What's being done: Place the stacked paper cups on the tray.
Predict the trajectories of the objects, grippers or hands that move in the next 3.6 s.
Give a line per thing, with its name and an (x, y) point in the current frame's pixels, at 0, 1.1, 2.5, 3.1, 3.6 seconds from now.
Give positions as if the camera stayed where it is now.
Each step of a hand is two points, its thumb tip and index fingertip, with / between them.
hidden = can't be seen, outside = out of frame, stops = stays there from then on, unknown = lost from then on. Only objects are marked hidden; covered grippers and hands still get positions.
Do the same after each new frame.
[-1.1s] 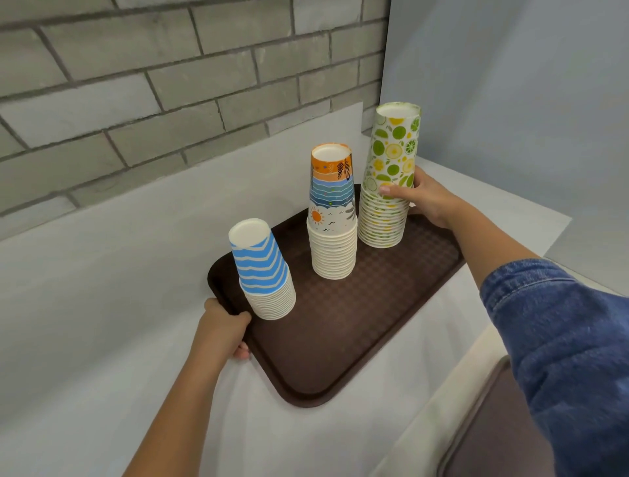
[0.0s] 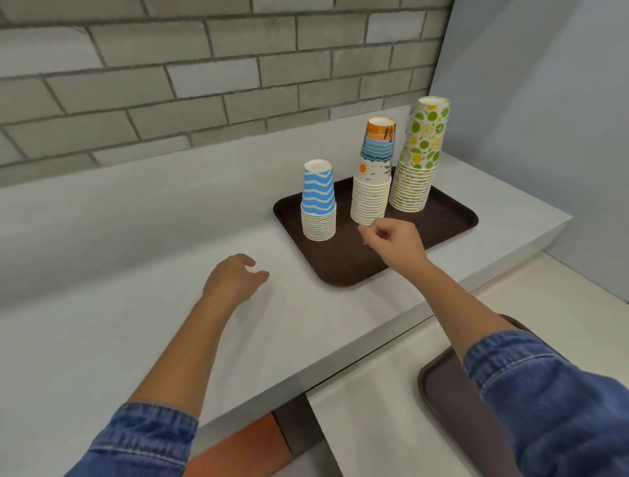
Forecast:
left hand: (267, 270)/(251, 261) (73, 248)/(78, 251) (392, 151)/(374, 116) (394, 152)/(372, 114) (345, 183)/(316, 155)
right hand: (361, 227)/(367, 245) (164, 228)/(195, 244) (413, 136)/(445, 106) (418, 137)/(448, 107) (421, 143)/(447, 115)

